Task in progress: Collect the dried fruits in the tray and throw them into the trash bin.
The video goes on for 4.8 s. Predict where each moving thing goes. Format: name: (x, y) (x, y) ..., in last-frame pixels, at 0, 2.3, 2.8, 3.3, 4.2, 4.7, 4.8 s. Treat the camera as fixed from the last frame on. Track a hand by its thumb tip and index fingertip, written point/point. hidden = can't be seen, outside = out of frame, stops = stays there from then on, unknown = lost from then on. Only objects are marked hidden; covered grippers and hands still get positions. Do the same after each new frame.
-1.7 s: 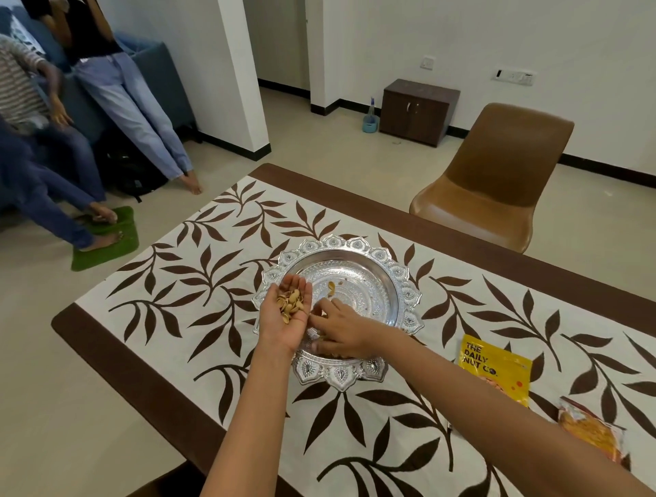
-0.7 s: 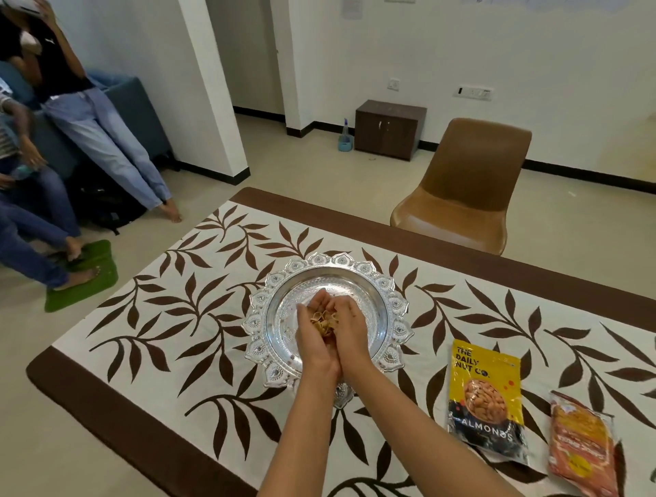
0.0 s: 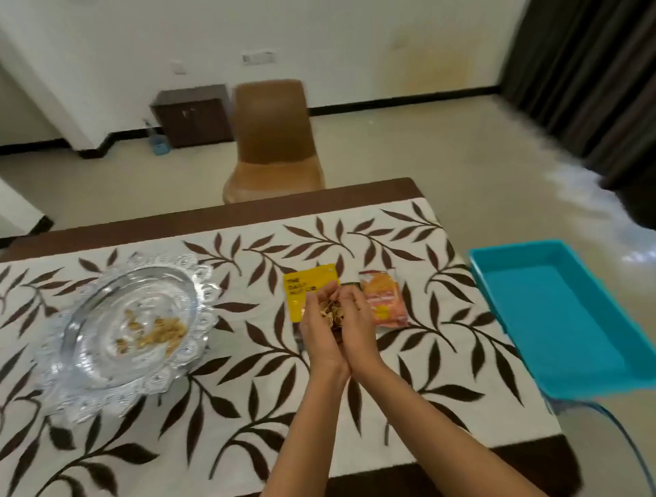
right hand: (339, 290)/(326, 302) outside (479, 323)/(475, 308) (173, 306)/(169, 288) (144, 292)/(149, 284) (116, 372)/(119, 353) (117, 370)/(118, 354)

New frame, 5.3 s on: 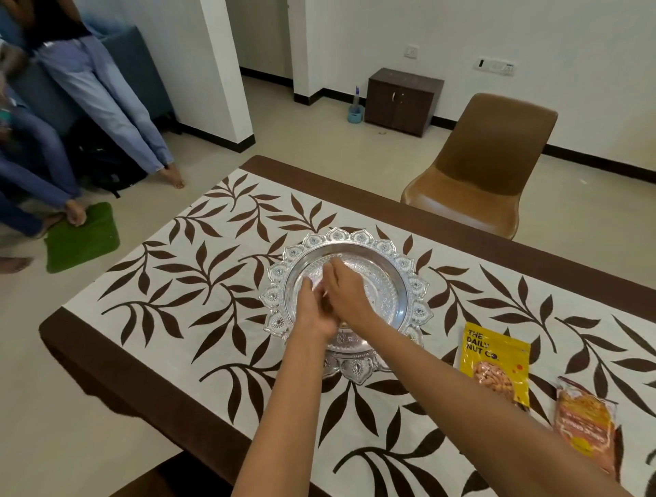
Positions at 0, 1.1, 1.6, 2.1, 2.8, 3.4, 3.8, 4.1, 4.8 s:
handful of dried fruits: hidden (312, 301) (289, 299) (283, 300) (324, 300) (313, 300) (297, 301) (299, 302) (319, 301)
left hand: (314, 275)/(340, 275) (301, 276)/(309, 285) (278, 278)/(286, 281) (271, 279)/(284, 279) (328, 281)/(335, 284) (305, 284)/(317, 279) (286, 284)/(300, 277) (288, 286)/(306, 276) (317, 285)/(322, 285)
right hand: (325, 267)/(325, 282) (327, 311)/(330, 302) (299, 320)/(306, 307) (304, 310)/(312, 307) (326, 265)/(321, 278) (345, 268)/(336, 265) (327, 326)/(325, 314) (341, 318)/(334, 312) (343, 271)/(334, 268)

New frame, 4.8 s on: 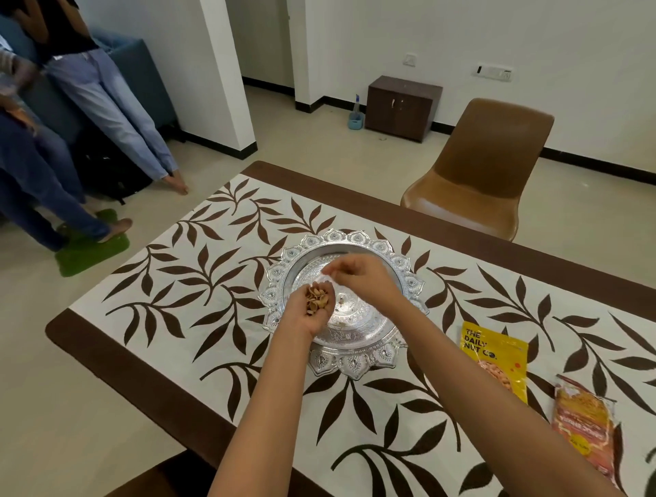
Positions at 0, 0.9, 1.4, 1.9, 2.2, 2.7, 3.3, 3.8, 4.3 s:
handful of dried fruits: (317, 299) (281, 298) (287, 297) (293, 300) (294, 301) (295, 298) (423, 329) outside outside
left hand: (314, 284)/(319, 283) (281, 276)/(288, 275) (287, 275)/(288, 279) (287, 278)/(294, 282) (285, 279)/(293, 284) (287, 279)/(295, 283) (418, 306)/(425, 314) outside outside
right hand: (339, 270)/(330, 267) (295, 305)/(286, 286) (362, 321)/(342, 310) (333, 354)/(324, 344) (333, 353)/(327, 346) (352, 345)/(341, 345) (451, 324)/(451, 319) outside outside

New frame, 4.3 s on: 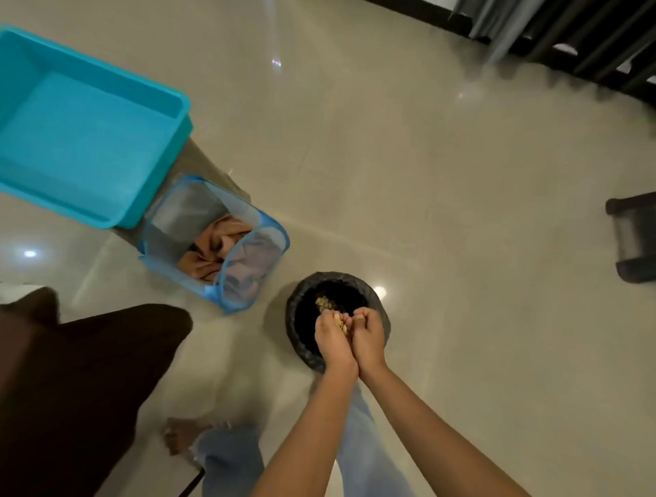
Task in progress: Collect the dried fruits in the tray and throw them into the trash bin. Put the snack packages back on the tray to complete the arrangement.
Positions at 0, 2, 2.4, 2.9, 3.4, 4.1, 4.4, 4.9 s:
left hand: (333, 315)/(344, 318) (72, 258)/(121, 256) outside outside outside unknown
right hand: (357, 320)/(349, 319) (44, 225)/(42, 214) outside outside outside unknown

